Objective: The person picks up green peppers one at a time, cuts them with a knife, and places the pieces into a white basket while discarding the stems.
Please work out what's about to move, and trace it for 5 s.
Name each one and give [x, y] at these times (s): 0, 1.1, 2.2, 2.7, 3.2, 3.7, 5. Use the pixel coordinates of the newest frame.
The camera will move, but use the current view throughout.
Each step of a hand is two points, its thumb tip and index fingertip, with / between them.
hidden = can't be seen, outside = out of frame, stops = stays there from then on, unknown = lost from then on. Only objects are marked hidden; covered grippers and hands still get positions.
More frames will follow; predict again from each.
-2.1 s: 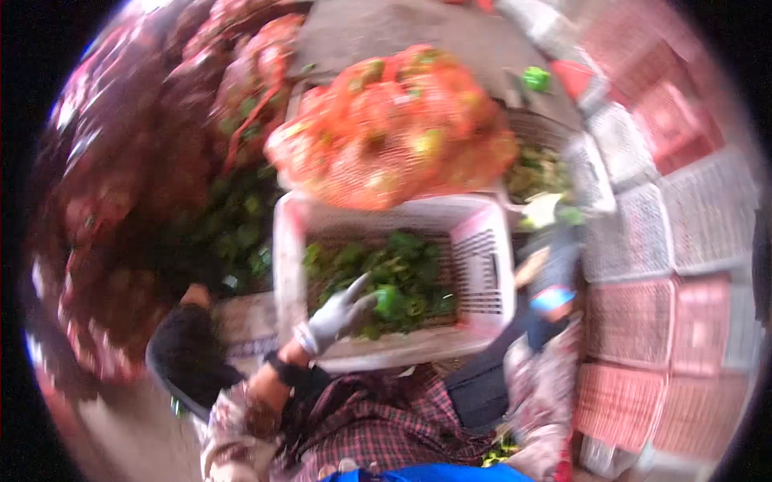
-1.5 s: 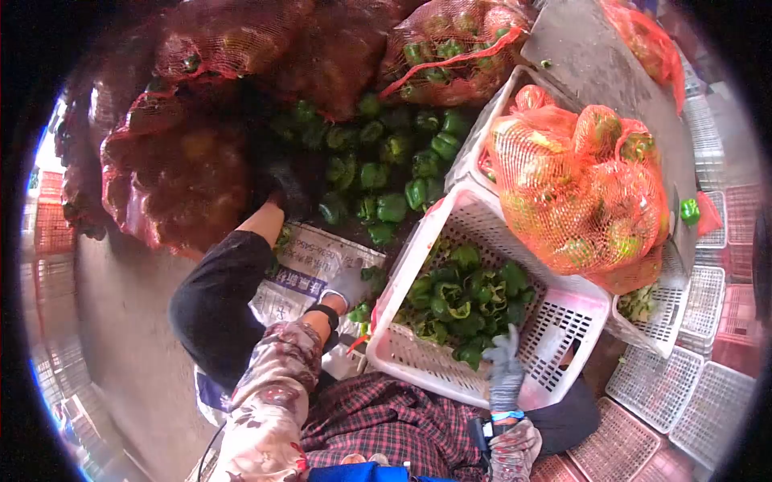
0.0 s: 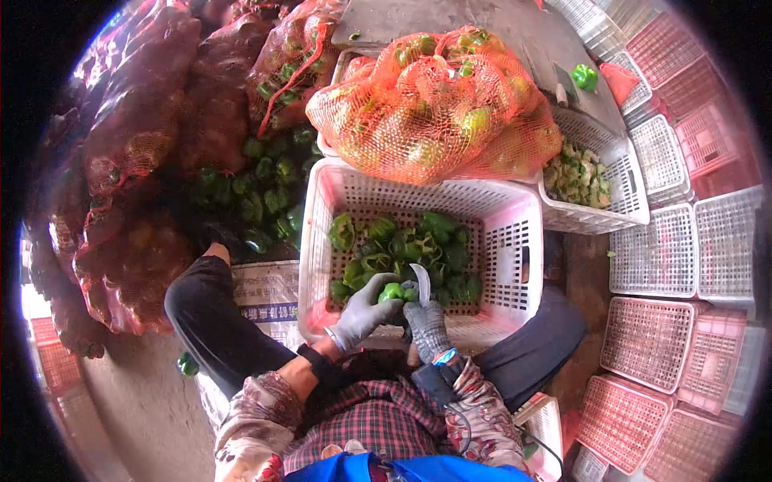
curved knife with wooden handle: [422, 295] [404, 287] [399, 281] [536, 256] [452, 272] [375, 255] [427, 311]
small green pepper: [392, 295] [380, 279] [386, 279] [410, 262] hidden hidden hidden
green bell pepper: hidden hidden hidden hidden [305, 307] [265, 241] [350, 273]
left hand: [398, 301]/[395, 281] [369, 284]/[371, 261] [378, 276]/[384, 271] [392, 265]/[394, 248] [309, 312]/[295, 303] [273, 256]/[258, 237] [328, 260]/[353, 251]
right hand: [403, 302]/[405, 281] [381, 302]/[385, 309] [387, 290]/[396, 269] [519, 240]/[508, 231] [439, 270]/[448, 261] [364, 268]/[364, 251] [415, 318]/[420, 313]

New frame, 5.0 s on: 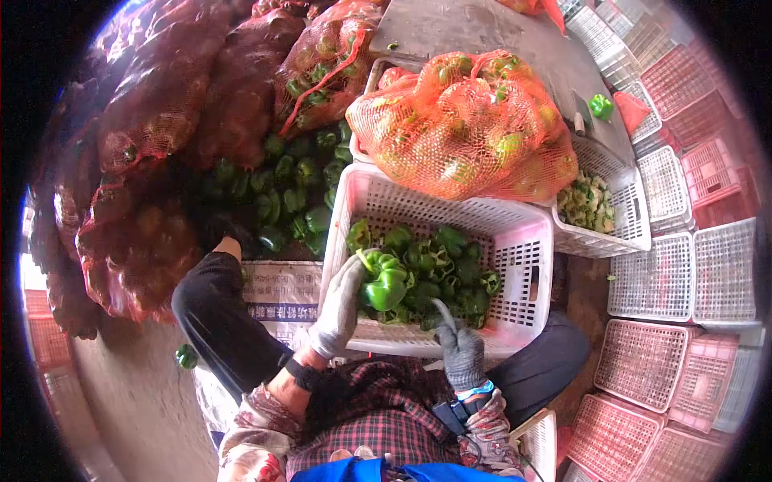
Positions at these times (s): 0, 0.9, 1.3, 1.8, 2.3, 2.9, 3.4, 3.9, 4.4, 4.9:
curved knife with wooden handle: [448, 321] [439, 322] [479, 296] [417, 312] [607, 251] [430, 299] [407, 263] [405, 310] [474, 306] [431, 304]
green bell pepper: [382, 280] [406, 329] [401, 296] [408, 329] [463, 273] hidden hidden hidden hidden hidden
large green bell pepper: hidden hidden hidden hidden hidden [288, 194] [289, 198] [385, 295] [385, 289] [402, 305]
left hand: [363, 266]/[385, 259] [395, 296]/[412, 307] [376, 274]/[403, 270] [407, 312]/[417, 307] [447, 274]/[445, 251] [298, 209]/[300, 186] [281, 195]/[279, 189] [359, 291]/[371, 264] [365, 286]/[378, 259] [405, 307]/[393, 278]
right hand: [436, 327]/[441, 323] [423, 332]/[423, 306] [450, 307]/[468, 277] [402, 327]/[403, 317] [589, 234]/[603, 223] [427, 306]/[431, 293] [403, 276]/[403, 268] [413, 323]/[420, 318] [459, 321]/[457, 313] [394, 326]/[417, 291]

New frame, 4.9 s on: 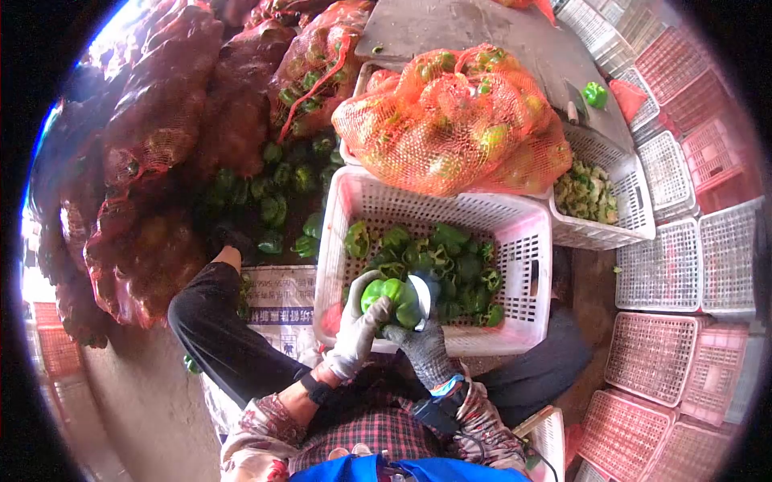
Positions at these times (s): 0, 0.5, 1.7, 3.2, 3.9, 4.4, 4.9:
curved knife with wooden handle: [421, 301] [439, 320] [423, 307] [460, 286] [388, 247] [424, 289] [425, 308]
large green bell pepper: [391, 302] [404, 330] [393, 314] hidden hidden hidden hidden
small green pepper: hidden hidden hidden [323, 254] [295, 219] [406, 296] [410, 309]
left hand: [390, 303]/[381, 276] [384, 293]/[405, 294] [407, 328]/[388, 299] [320, 259]/[314, 260] [297, 232]/[291, 209] [401, 315]/[397, 278] [410, 319]/[410, 303]
right hand: [383, 324]/[408, 289] [425, 338]/[416, 328] [392, 333]/[409, 298] [448, 288]/[453, 282] [378, 258]/[373, 255] [401, 304]/[406, 304] [415, 318]/[418, 281]

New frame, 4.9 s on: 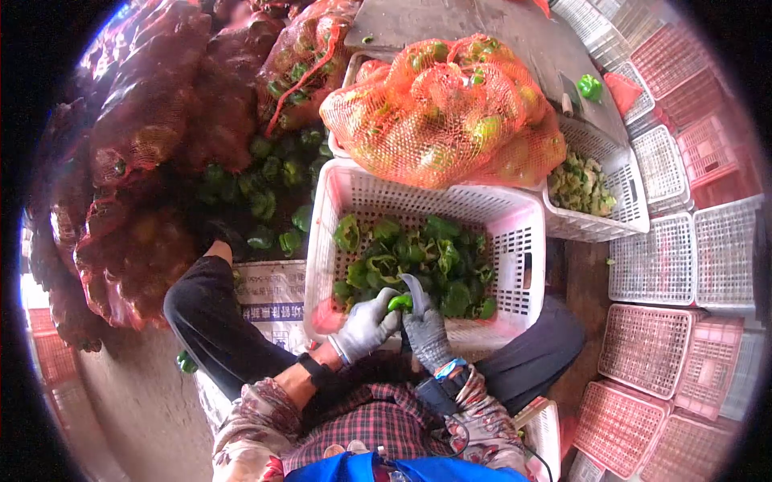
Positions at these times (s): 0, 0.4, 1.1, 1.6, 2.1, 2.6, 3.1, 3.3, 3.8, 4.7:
curved knife with wooden handle: [415, 301] [418, 307] [434, 289] [426, 307] [487, 277] [538, 250] [448, 260] [395, 242] [403, 292] [419, 292]
small green pepper: [399, 302] [391, 320] [414, 293] [403, 311] [394, 264] hidden hidden hidden hidden hidden
round green pepper: [289, 241] [289, 241] [289, 241] [289, 241] [289, 241] [289, 241] [278, 228] [269, 204] [383, 304] [408, 304]
left hand: [400, 313]/[399, 296] [395, 310]/[401, 314] [407, 326]/[405, 281] [406, 318]/[411, 306] [379, 273]/[383, 263] [271, 232]/[271, 226] [275, 224]/[271, 221] [259, 207]/[263, 195] [376, 316]/[378, 289] [394, 314]/[397, 297]
right hand: [406, 312]/[407, 274] [402, 316]/[400, 305] [406, 306]/[410, 310] [415, 312]/[412, 332] [484, 277]/[486, 267] [526, 247]/[527, 240] [437, 265]/[440, 259] [381, 252]/[381, 239] [387, 316]/[392, 283] [403, 306]/[409, 276]

